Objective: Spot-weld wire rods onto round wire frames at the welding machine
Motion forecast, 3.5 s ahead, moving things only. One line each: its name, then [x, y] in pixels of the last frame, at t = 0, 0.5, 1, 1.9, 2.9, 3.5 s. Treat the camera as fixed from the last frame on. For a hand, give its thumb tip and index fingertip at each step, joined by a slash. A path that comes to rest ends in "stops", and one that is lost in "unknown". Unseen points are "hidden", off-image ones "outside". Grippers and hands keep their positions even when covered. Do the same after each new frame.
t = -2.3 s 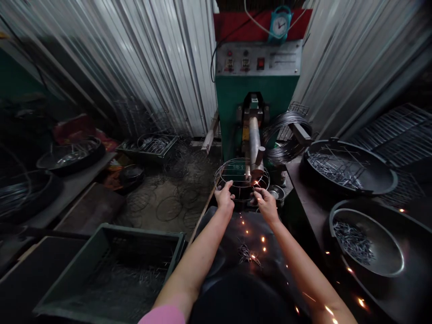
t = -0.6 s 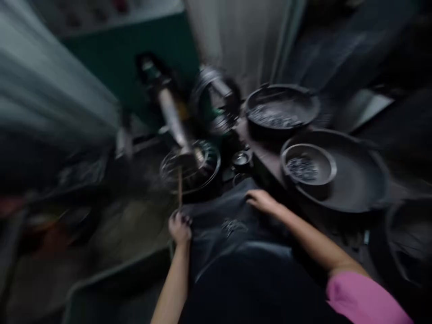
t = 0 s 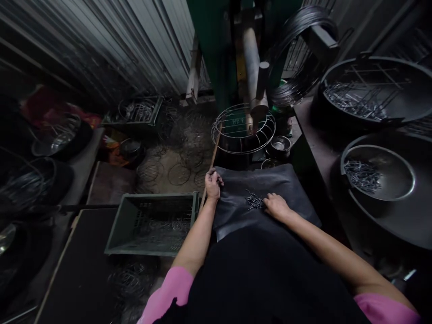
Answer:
left hand: [216, 171]/[214, 170] [216, 172]/[214, 170] [217, 172]/[214, 170] [266, 195]/[266, 200] [266, 196]/[268, 189] [267, 196]/[265, 197]
right hand: [267, 209]/[266, 203] [264, 205]/[265, 205] [277, 197]/[275, 198] [272, 190]/[269, 191] [268, 197]/[269, 198] [266, 198]/[265, 199]

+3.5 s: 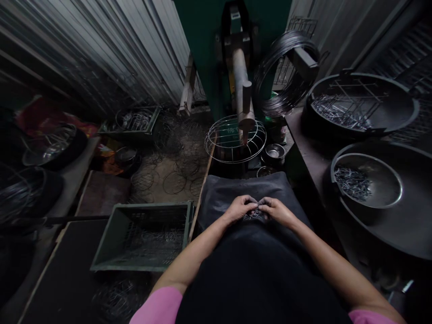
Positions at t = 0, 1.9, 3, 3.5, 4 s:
handful of short wire rods: [257, 205] [285, 194] hidden hidden hidden
left hand: [259, 205]/[257, 206] [214, 136]/[210, 141] [219, 141]/[210, 144] stops
right hand: [258, 207]/[258, 208] [281, 194]/[284, 196] [251, 152]/[249, 153] stops

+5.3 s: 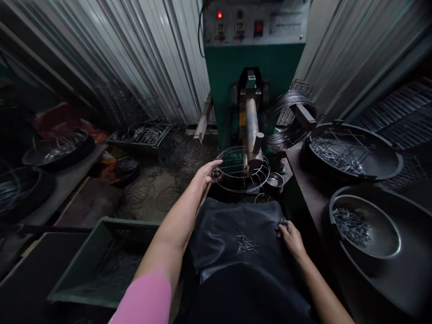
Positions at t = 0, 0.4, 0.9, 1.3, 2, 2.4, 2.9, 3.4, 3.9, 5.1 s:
left hand: [222, 161]/[215, 165] [223, 173]/[217, 178] [226, 171]/[218, 173] [226, 171]/[217, 173] [228, 168]/[220, 171] [229, 168]/[222, 173] [227, 165]/[218, 172] [224, 164]/[217, 168] [223, 170]/[216, 175] [225, 168]/[216, 173]
right hand: [280, 225]/[280, 226] [254, 193]/[253, 193] [250, 191]/[248, 192] [250, 191]/[248, 191] [251, 187]/[249, 188] [251, 184]/[249, 184] [276, 221]/[273, 216] [276, 221]/[278, 221] [254, 188]/[252, 187] [251, 185]/[248, 184]

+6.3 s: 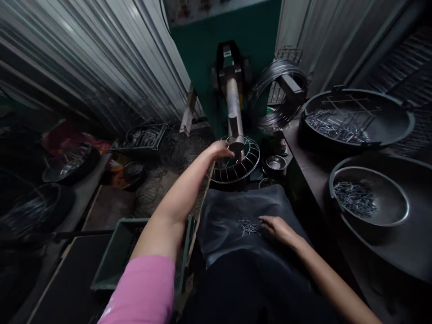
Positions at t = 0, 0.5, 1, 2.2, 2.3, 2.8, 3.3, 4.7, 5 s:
round wire rack frame: [239, 162] [245, 168] [247, 167] [241, 173] [242, 172] [242, 176] stops

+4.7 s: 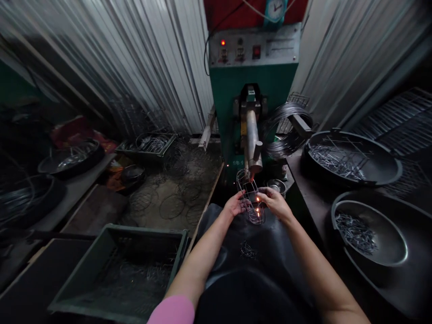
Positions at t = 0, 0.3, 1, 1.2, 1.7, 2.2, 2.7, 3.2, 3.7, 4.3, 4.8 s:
left hand: [244, 190]/[246, 195] [242, 191]/[245, 197] [238, 187]/[245, 198] [248, 210]/[238, 190] [251, 211]/[242, 190] [251, 210]/[246, 196] [253, 207]/[244, 192] [252, 207]/[244, 193] [251, 203]/[243, 191] [251, 200]/[243, 191] [249, 194]/[242, 189]
right hand: [257, 195]/[256, 195] [262, 205]/[261, 206] [261, 193]/[260, 192] [263, 208]/[263, 208] [263, 203]/[262, 205] [261, 202]/[261, 203] [259, 190]/[258, 193] [262, 204]/[263, 206] [261, 199]/[262, 201] [263, 206]/[264, 209] [259, 195]/[259, 198]

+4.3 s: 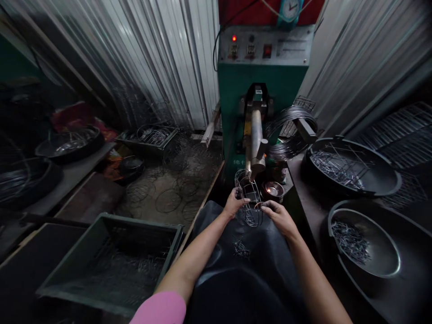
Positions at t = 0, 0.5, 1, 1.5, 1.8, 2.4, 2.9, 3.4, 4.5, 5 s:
left hand: [250, 200]/[242, 191] [248, 194]/[241, 189] [246, 191]/[244, 190] [245, 189]/[243, 193] [241, 187]/[243, 192] [242, 207]/[245, 195] [242, 207]/[245, 195] [242, 203]/[244, 189] [247, 204]/[243, 188] [247, 200]/[242, 187]
right hand: [262, 207]/[262, 210] [258, 196]/[258, 199] [259, 197]/[258, 196] [258, 195]/[258, 197] [258, 195]/[257, 196] [259, 199]/[259, 202] [259, 201]/[259, 202] [256, 189]/[256, 192] [261, 205]/[262, 207] [260, 196]/[259, 197]

